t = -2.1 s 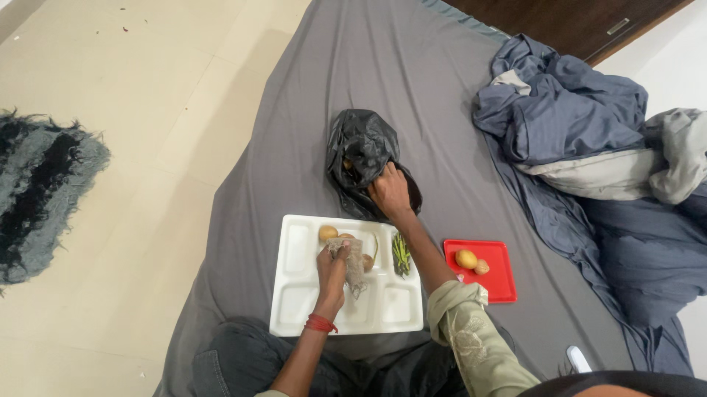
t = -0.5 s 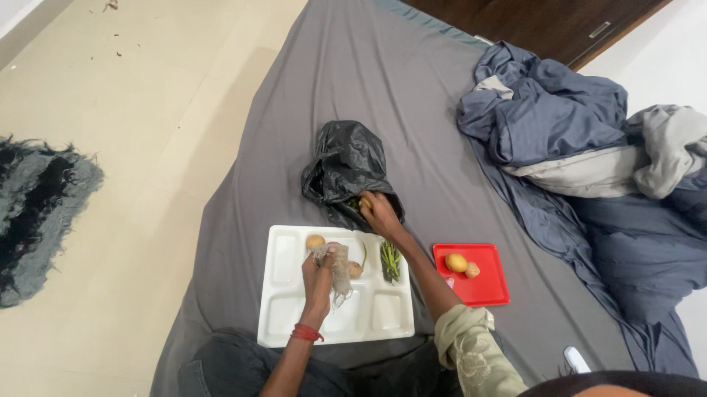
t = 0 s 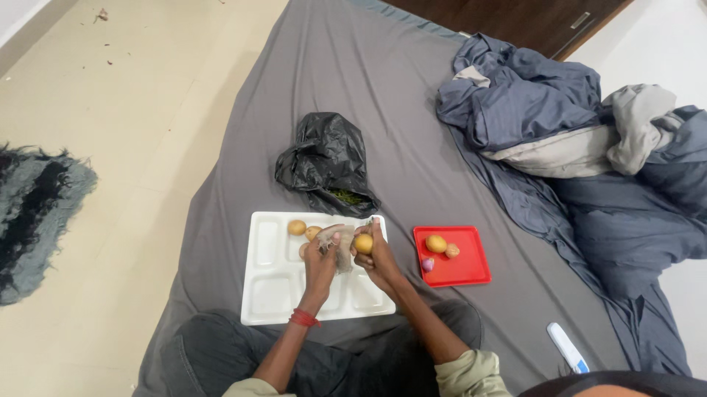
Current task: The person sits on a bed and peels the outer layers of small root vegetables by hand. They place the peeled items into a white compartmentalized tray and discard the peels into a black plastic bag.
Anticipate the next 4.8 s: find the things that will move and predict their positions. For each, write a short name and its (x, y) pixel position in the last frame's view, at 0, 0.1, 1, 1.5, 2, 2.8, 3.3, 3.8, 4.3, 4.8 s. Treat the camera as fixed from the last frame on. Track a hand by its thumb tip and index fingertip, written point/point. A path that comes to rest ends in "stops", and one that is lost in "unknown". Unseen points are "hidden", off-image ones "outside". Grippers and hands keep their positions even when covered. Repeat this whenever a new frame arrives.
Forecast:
grey-beige cloth rag: (341, 244) (344, 240) (375, 245) (374, 246) (363, 246) (386, 253) (387, 259) (380, 256) (380, 257) (383, 261)
small yellow potato: (363, 243) (364, 244) (369, 248) (372, 250) (372, 244) (376, 233) (375, 234) (375, 237) stops
left hand: (338, 235)/(339, 231) (349, 239)/(349, 231) (370, 253)/(375, 235) (369, 256)/(377, 237) (360, 252)/(368, 235) (381, 257)/(387, 242) (379, 266)/(388, 246) (375, 262)/(380, 241) (379, 261)/(381, 243) (376, 266)/(384, 248)
right hand: (379, 220)/(357, 235) (381, 222)/(357, 236) (379, 233)/(364, 236) (383, 234)/(369, 238) (386, 227)/(373, 231) (384, 226)/(371, 231) (384, 226)/(372, 232) (381, 225)/(372, 230) (380, 225)/(367, 231) (383, 229)/(367, 235)

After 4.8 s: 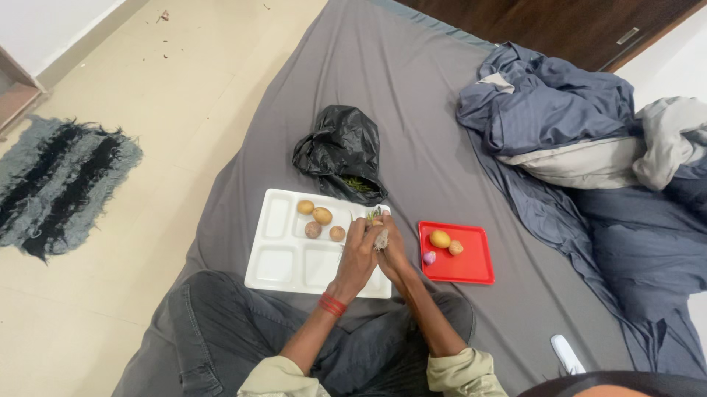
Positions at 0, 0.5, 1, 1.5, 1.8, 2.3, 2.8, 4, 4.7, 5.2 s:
grey-beige cloth rag: (381, 238) (387, 241) (383, 237) (382, 241) (382, 237) (382, 237) (374, 230) (378, 234) (368, 228) (382, 240)
small yellow potato: (376, 225) (381, 226) (380, 227) (380, 228) (380, 230) (381, 233) (381, 236) (380, 239) (381, 232) (380, 229)

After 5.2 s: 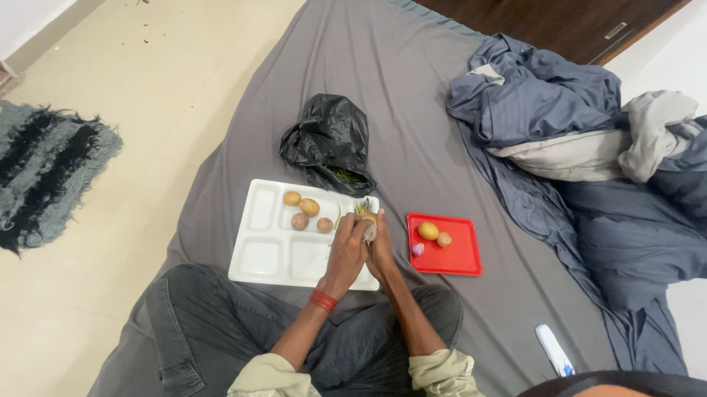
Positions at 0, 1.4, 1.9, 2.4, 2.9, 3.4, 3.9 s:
grey-beige cloth rag: (369, 230) (364, 227) (378, 230) (383, 235) (374, 226) (357, 232) (355, 235)
small yellow potato: (368, 219) (374, 228) (375, 229) (376, 231) (377, 232) (365, 238) (364, 236)
left hand: (361, 237)/(370, 222) (358, 233)/(372, 216) (372, 235)/(378, 222) (377, 240)/(386, 223) (373, 229)/(378, 216) (349, 237)/(365, 224) (348, 242)/(361, 229)

